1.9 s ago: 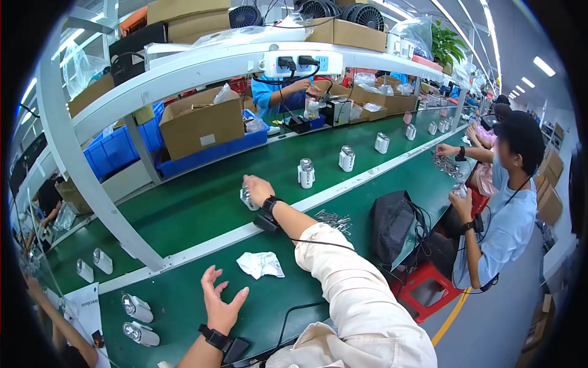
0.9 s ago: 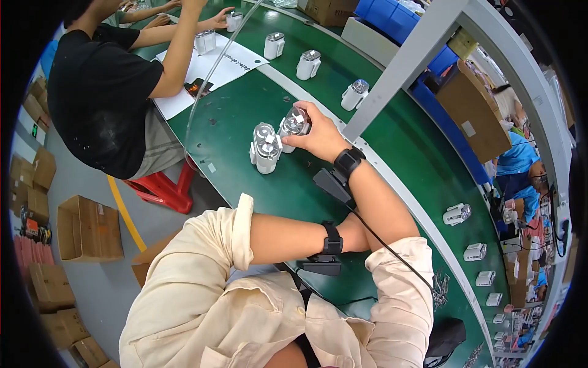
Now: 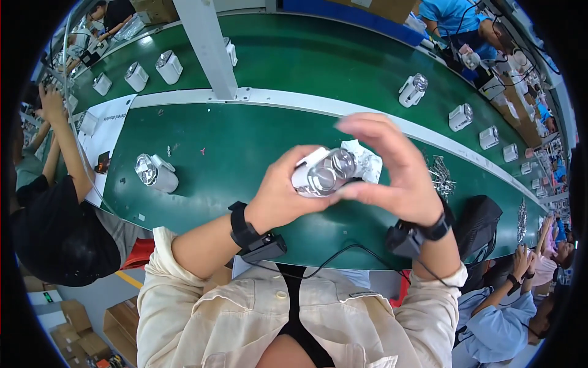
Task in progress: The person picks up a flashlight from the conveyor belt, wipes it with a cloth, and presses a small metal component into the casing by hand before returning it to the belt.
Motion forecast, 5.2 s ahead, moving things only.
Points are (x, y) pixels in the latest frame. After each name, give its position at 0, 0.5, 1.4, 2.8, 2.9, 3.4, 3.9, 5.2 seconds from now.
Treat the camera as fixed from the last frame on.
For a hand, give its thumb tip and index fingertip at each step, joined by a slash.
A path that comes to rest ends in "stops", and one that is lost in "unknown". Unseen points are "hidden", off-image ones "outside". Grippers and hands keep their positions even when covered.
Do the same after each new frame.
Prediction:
white flashlight with chrome top: (322, 172) (333, 170) (337, 165) (331, 180) (333, 184) (323, 172) (329, 174) (336, 187)
left hand: (337, 205)/(324, 148) (338, 187)/(324, 142) (343, 192)/(326, 146) (339, 194)/(336, 152) (342, 195)/(339, 154) (335, 188)/(322, 144) (338, 184)/(334, 149) (345, 201)/(346, 159)
right hand: (342, 185)/(341, 126) (354, 162)/(356, 159) (360, 143)/(340, 135) (344, 163)/(324, 156) (347, 167)/(327, 164) (344, 167)/(341, 149) (350, 171)/(350, 157) (352, 167)/(332, 151)

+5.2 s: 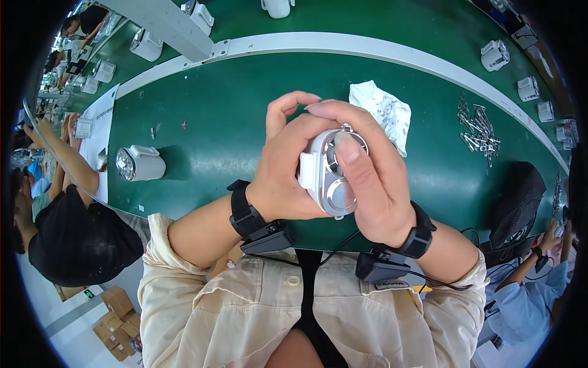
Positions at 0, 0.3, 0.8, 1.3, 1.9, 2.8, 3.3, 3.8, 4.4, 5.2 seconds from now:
white flashlight with chrome top: (331, 171) (326, 171) (327, 172) (420, 9) (485, 49) stops
white flashlight with chrome top: (277, 6) (277, 6) (277, 6) (277, 6) (214, 17) (299, 146) (297, 130) (298, 131) (313, 128) (320, 121)
left hand: (349, 189)/(342, 124) (345, 186)/(331, 119) (348, 191)/(331, 112) (315, 213)/(221, 91) (237, 167)/(150, 96) (325, 158)/(282, 79) (317, 140)/(277, 76) (321, 141)/(280, 75) unknown
right hand: (345, 145)/(313, 112) (355, 138)/(303, 105) (335, 172)/(292, 125) outside (236, 18)/outside (340, 136)/(341, 121) (332, 110)/(333, 100) (335, 126)/(335, 94) (362, 124)/(356, 92) (359, 133)/(356, 94)

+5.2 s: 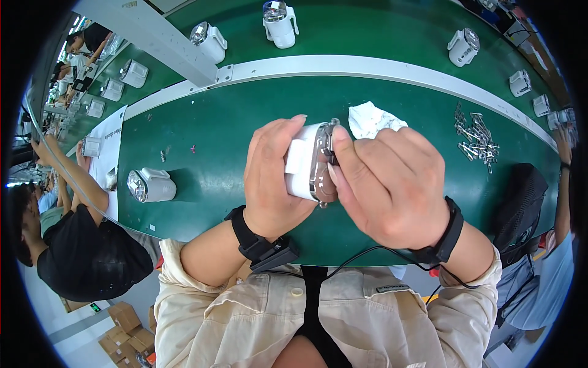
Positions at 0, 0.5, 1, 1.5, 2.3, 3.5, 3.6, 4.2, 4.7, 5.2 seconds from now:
white flashlight with chrome top: (312, 163) (327, 180) (338, 198) (290, 217) (292, 216) (311, 170) (363, 77) (391, 47) stops
white flashlight with chrome top: (279, 25) (279, 25) (279, 25) (279, 25) (279, 25) (279, 25) (279, 25) (317, 33) (237, 212) (271, 201)
left hand: (327, 168)/(298, 117) (343, 190)/(311, 129) (347, 221)/(326, 150) (319, 234)/(299, 180) (316, 229)/(293, 180) (316, 226)/(267, 153) (313, 229)/(253, 146) (291, 229)/(227, 147) (291, 235)/(269, 152) (321, 212)/(291, 156)
right hand: (347, 170)/(342, 139) (333, 148)/(300, 118) (334, 154)/(295, 119) (280, 209)/(260, 158) (284, 202)/(267, 164) (310, 144)/(301, 109) (375, 45)/(355, 40) (323, 29)/outside (296, 237)/(257, 155) (304, 185)/(306, 177)

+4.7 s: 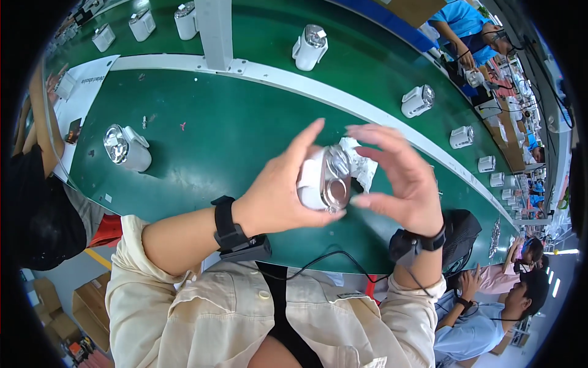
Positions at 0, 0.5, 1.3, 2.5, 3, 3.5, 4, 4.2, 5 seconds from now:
white flashlight with chrome top: (323, 179) (338, 181) (345, 185) (370, 191) (375, 192) (384, 189) (424, 96) (426, 98) (443, 112)
white flashlight with chrome top: (310, 47) (310, 47) (310, 47) (310, 47) (310, 47) (310, 47) (310, 47) (310, 47) (336, 167)
left hand: (332, 215)/(334, 141) (339, 205)/(339, 151) (342, 211)/(346, 154) (354, 217)/(367, 167) (356, 222)/(365, 167) (360, 225)/(370, 159) (355, 202)/(347, 123) (351, 199)/(339, 122) (346, 194)/(342, 129)
right hand: (354, 212)/(352, 139) (354, 175)/(357, 169) (355, 171)/(348, 147) (375, 185)/(351, 167) (374, 187)/(351, 164) (388, 179)/(364, 163) (442, 80)/(441, 78) (418, 60)/(433, 54) (375, 189)/(390, 155)

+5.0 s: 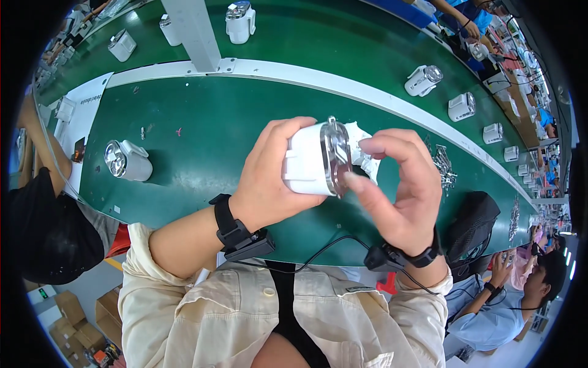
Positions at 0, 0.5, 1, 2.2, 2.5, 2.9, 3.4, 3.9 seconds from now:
white flashlight with chrome top: (317, 159) (334, 181) (336, 181) (342, 171) (354, 185) (360, 199) (361, 191) (360, 190)
left hand: (330, 187)/(313, 119) (345, 202)/(343, 139) (346, 210)/(343, 140) (352, 203)/(344, 134) (359, 212)/(363, 141) (353, 216)/(362, 155) (357, 221)/(366, 153) (355, 214)/(354, 147)
right hand: (353, 181)/(363, 141) (370, 162)/(371, 156) (373, 163)/(371, 158) (376, 177)/(378, 150) (387, 175)/(372, 122) (385, 205)/(349, 137) (392, 177)/(350, 127) (378, 175)/(349, 141)

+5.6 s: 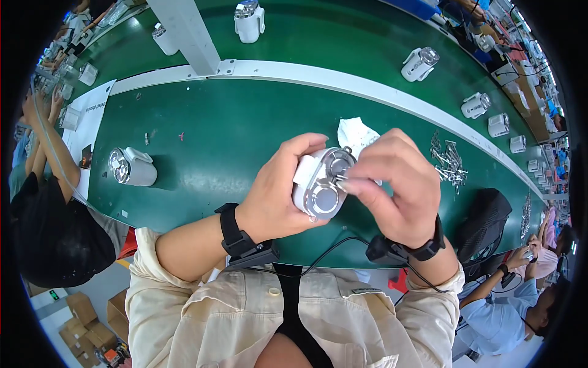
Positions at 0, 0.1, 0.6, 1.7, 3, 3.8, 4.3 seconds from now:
white flashlight with chrome top: (322, 182) (325, 178) (323, 172) (333, 179) (338, 96) (396, 49) (396, 49)
white flashlight with chrome top: (248, 20) (248, 20) (248, 20) (248, 20) (248, 20) (242, 19) (298, 190)
left hand: (335, 202)/(321, 135) (333, 196)/(321, 138) (331, 189)/(317, 137) (339, 193)/(331, 145) (327, 181)/(282, 107) (282, 172)/(213, 102) (328, 214)/(300, 117)
right hand: (348, 181)/(353, 172) (347, 174)/(349, 166) (345, 161)/(347, 152) (357, 153)/(319, 133) (368, 69)/(338, 67) (277, 33)/(289, 3) (343, 215)/(347, 173)

